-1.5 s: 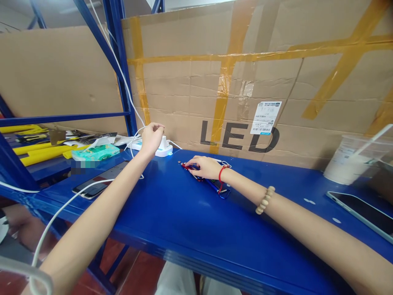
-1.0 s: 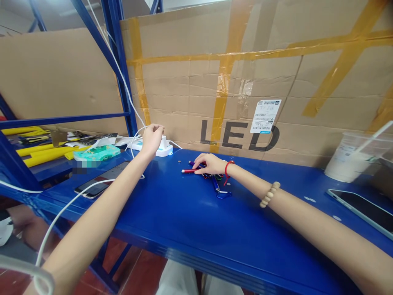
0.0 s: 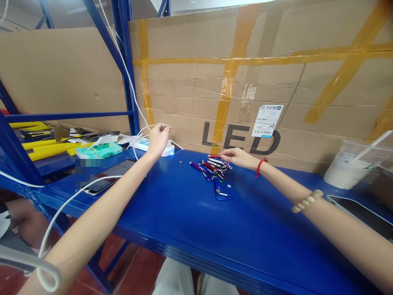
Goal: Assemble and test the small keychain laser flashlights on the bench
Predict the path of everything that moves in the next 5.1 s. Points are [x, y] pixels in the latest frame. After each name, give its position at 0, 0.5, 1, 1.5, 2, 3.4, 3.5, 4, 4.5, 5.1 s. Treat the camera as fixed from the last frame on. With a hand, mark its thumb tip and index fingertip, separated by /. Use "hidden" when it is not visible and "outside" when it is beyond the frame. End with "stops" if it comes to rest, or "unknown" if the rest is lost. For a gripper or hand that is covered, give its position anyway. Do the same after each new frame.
red keychain flashlight: [214, 157] [189, 176] stops
purple keychain flashlight: [196, 166] [196, 164] [197, 160] [236, 166] [242, 180] [245, 181] [243, 183] [242, 186] stops
left hand: [168, 130]/[171, 129] [169, 131]/[172, 131] [168, 129]/[172, 129] [202, 158]/[208, 157] [239, 172]/[245, 160] [241, 176]/[240, 180] [234, 168]/[240, 176] [227, 165]/[238, 167] stops
right hand: [218, 157]/[215, 159] [191, 167]/[194, 168] [200, 164]/[200, 162] [238, 166]/[232, 169] [245, 180]/[247, 191] [246, 184]/[237, 182] [245, 185]/[236, 185] [240, 186]/[236, 185] [239, 186]/[233, 187] [237, 189]/[233, 190]

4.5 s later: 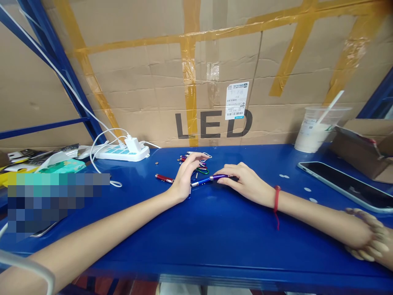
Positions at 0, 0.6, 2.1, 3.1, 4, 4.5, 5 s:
purple keychain flashlight: [219, 177] [220, 179] [220, 176] [202, 166] [183, 166] [173, 166] [173, 166]
red keychain flashlight: hidden hidden hidden hidden hidden [185, 158] [193, 151]
left hand: [198, 159]/[210, 159] [199, 160]/[211, 159] [196, 159]/[209, 159] [172, 144]/[174, 144] [164, 177]/[162, 175] [153, 167]/[158, 168] [156, 166]/[159, 165]
right hand: [215, 178]/[211, 179] [214, 182]/[212, 182] [216, 177]/[213, 179] [198, 169]/[195, 170] [188, 175]/[192, 173] [188, 164]/[187, 163] [198, 155]/[199, 156]

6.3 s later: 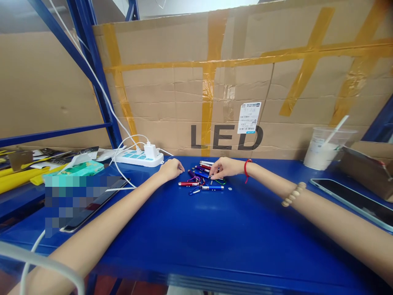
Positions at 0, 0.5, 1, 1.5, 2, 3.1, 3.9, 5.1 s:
left hand: [180, 172]/[183, 173] [184, 170]/[186, 170] [186, 170]/[189, 171] [186, 169]/[188, 169] [186, 170]/[189, 166] [189, 164]/[190, 159] [183, 162]/[185, 155] [172, 156]/[180, 153]
right hand: [211, 180]/[210, 178] [212, 164]/[207, 169] [202, 174]/[198, 174] [200, 173]/[201, 171] [191, 170]/[192, 167] [194, 169]/[194, 168] [189, 162]/[189, 158] [175, 160]/[168, 158]

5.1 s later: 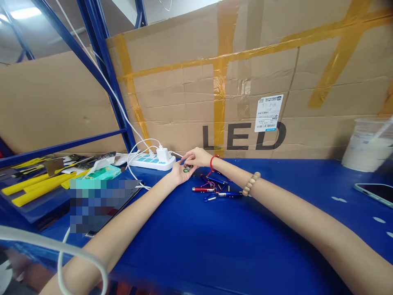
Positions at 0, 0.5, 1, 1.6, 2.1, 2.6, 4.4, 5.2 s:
small green flashlight part: [186, 169] [184, 169] [176, 165] [181, 172] [181, 171] [180, 169] hidden hidden
left hand: [185, 159]/[192, 155] [185, 160]/[187, 158] [177, 156]/[175, 158] [182, 164]/[186, 160] [180, 162]/[184, 158] [179, 162]/[182, 157] [321, 140]/[308, 139] [206, 143]/[206, 139]
right hand: [188, 163]/[181, 161] [214, 175]/[212, 170] [205, 176]/[210, 172] [194, 176]/[195, 176] [193, 178]/[192, 178] [193, 172]/[194, 174] unknown

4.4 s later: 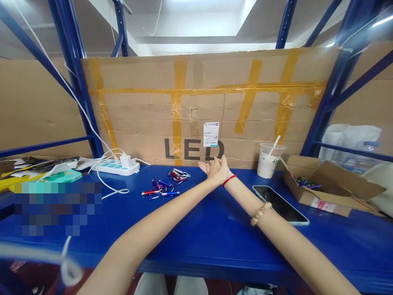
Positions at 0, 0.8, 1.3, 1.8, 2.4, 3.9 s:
red keychain flashlight: [149, 193] [149, 193] hidden hidden [141, 189] [145, 189]
blue keychain flashlight: [171, 194] [171, 194] [171, 194] [171, 194] [172, 195] [189, 187]
left hand: [226, 157]/[225, 156] [155, 155]/[160, 152] [172, 191]/[176, 178] [158, 179]/[163, 172] [144, 189]/[143, 187] [156, 173]/[160, 175]

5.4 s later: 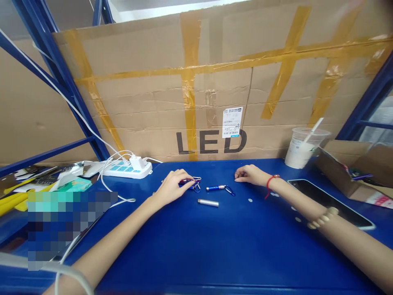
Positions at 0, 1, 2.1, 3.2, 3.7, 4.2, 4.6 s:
silver flashlight body: [208, 202] [208, 202] [219, 198] stops
silver end cap with carabiner: [236, 178] [230, 199] [229, 190] [224, 194] [227, 198] [223, 199] [222, 195]
left hand: [194, 181]/[194, 182] [190, 175]/[191, 174] [232, 200]/[226, 192] [221, 191]/[224, 192] [222, 201]/[229, 201] [222, 200]/[225, 194] [220, 194]/[221, 189]
right hand: [234, 181]/[236, 181] [237, 203]/[233, 199] [228, 190]/[226, 193] [225, 198]/[225, 195] [226, 203]/[218, 198] [226, 205]/[221, 207] [225, 198]/[218, 199]

